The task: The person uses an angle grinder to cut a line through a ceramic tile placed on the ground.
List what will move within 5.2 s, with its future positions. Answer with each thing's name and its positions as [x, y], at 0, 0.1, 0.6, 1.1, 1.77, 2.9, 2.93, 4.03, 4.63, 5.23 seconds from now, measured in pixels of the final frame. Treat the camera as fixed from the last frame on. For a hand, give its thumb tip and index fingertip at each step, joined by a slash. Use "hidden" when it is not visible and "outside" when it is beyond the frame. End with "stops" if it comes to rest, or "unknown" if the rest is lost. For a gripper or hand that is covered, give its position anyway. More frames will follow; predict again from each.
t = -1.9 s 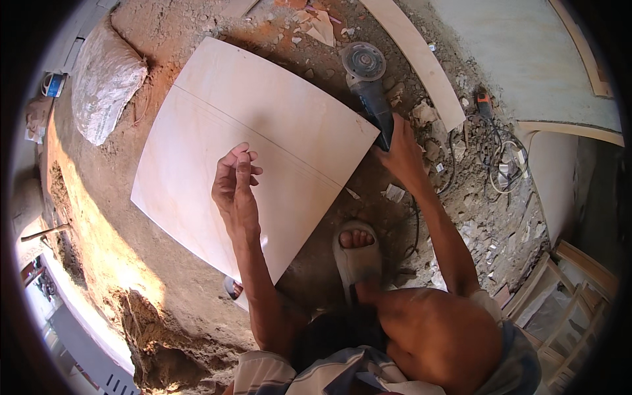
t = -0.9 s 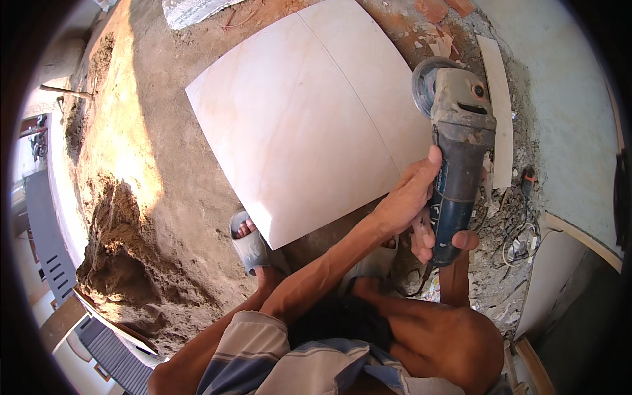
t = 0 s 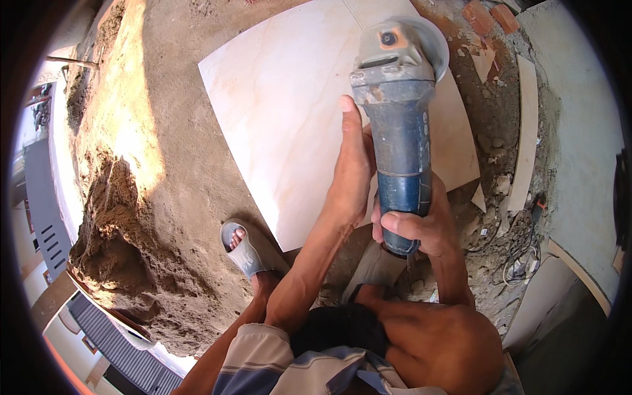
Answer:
blue angle grinder: [400, 133] [384, 102] [333, 28] [322, 17] [319, 16] [325, 12] [325, 12] [326, 15] [329, 11] [332, 17]
left hand: [334, 96]/[404, 121] [297, 85]/[345, 94] [234, 101]/[207, 120] [294, 19]/[273, 35] [336, 10]/[296, 22] [336, 6]/[302, 20] [336, 6]/[302, 20] [337, 10]/[300, 24] outside/[310, 12] [333, 10]/[297, 27]
right hand: [385, 215]/[381, 168] [368, 178]/[377, 141] [337, 77]/[354, 63] [318, 58]/[340, 46] [321, 55]/[343, 48] [323, 51]/[347, 46] [323, 50]/[347, 45] [326, 54]/[348, 48] [326, 51]/[342, 45] [332, 58]/[346, 52]

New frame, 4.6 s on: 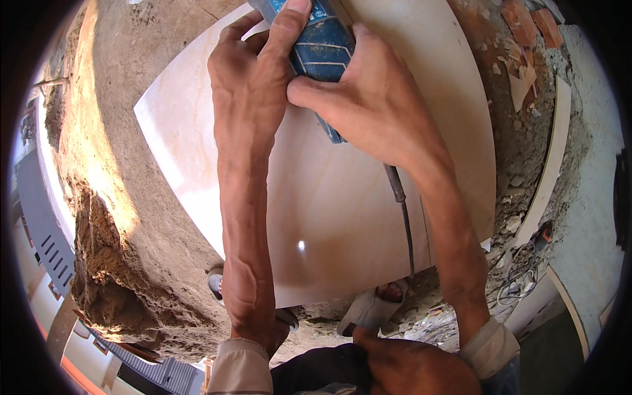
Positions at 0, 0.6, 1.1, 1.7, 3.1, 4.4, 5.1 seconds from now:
blue angle grinder: [301, 8] [307, 17] [305, 12] [311, 27] [318, 36] [332, 65] [342, 86]
left hand: outside/[269, 12] [302, 13]/[254, 34] [185, 157]/[159, 169] [182, 163]/[182, 168] [184, 161]/[184, 168] stops
right hand: [297, 88]/[324, 68] [308, 102]/[332, 79] [309, 98]/[354, 109] [308, 112]/[342, 96] [312, 124]/[344, 105] [328, 152]/[356, 122] [337, 175]/[363, 137]

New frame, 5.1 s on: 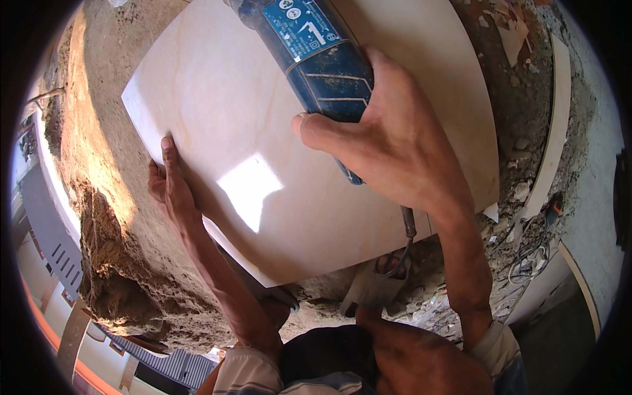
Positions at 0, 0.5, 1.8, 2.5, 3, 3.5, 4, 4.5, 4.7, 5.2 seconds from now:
blue angle grinder: [304, 38] [311, 50] [331, 88] [344, 111] [352, 127] [361, 143] [369, 159] [375, 172] [376, 176] [381, 187]
left hand: [169, 138]/[172, 153] [167, 137]/[174, 156] [164, 134]/[175, 150] [164, 133]/[169, 146] [165, 131]/[169, 147] [164, 130]/[169, 145] [164, 129]/[172, 146] stops
right hand: [306, 125]/[337, 90] [315, 138]/[344, 99] [334, 175]/[361, 130] [346, 198]/[370, 153] [352, 212]/[376, 166] [358, 224]/[381, 178] [366, 236]/[387, 190] [371, 245]/[390, 202] [372, 246]/[392, 203] [376, 255]/[395, 209]

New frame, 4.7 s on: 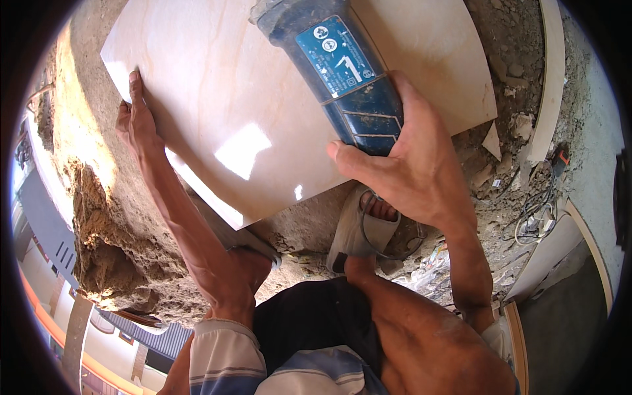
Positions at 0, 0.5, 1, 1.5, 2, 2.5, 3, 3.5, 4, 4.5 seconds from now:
blue angle grinder: [334, 63] [342, 77] [350, 88] [357, 99] [365, 113] [374, 124] [380, 135] [386, 147] [391, 158] [395, 169]
right hand: [336, 146]/[361, 102] [343, 159]/[366, 111] [350, 169]/[373, 121] [357, 177]/[378, 131] [363, 188]/[384, 144] [366, 203]/[389, 152] [373, 211]/[392, 162] [377, 219]/[399, 165] [383, 228]/[400, 181] [387, 236]/[407, 187]

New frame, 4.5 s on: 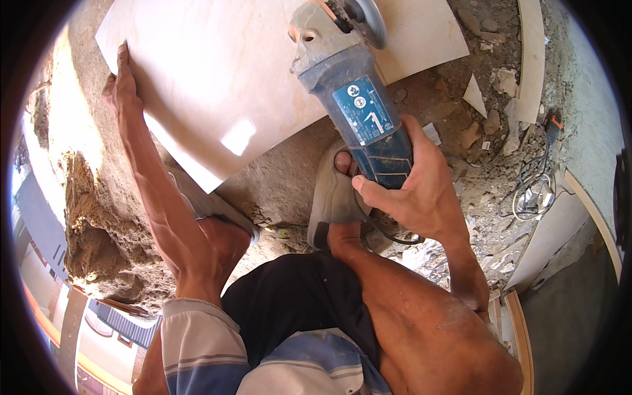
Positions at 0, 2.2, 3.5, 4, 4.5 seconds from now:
blue angle grinder: [361, 108] [380, 142] [388, 159] [415, 182] outside
left hand: [127, 48]/[129, 70] [127, 46]/[127, 68] [127, 44]/[128, 69] [134, 45]/[136, 70] [134, 52]/[143, 72]
right hand: [358, 179]/[379, 132] [380, 213]/[397, 164] [388, 226]/[406, 174] [405, 246]/[424, 205] [266, 35]/outside

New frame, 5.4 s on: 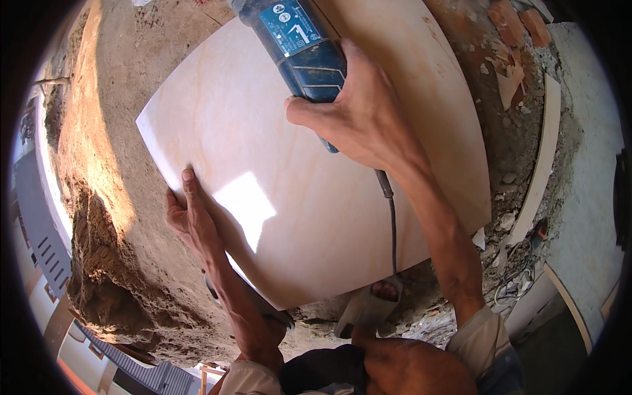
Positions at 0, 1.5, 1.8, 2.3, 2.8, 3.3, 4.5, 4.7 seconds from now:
blue angle grinder: [289, 32] [290, 35] [285, 29] [278, 18] [285, 25] [290, 30] [297, 37] [300, 41]
right hand: [295, 106]/[324, 77] [299, 112]/[328, 85] [290, 103]/[323, 82] [287, 91]/[321, 104] [294, 96]/[329, 110] [300, 105]/[337, 114] [309, 115]/[347, 126] [310, 120]/[346, 126]

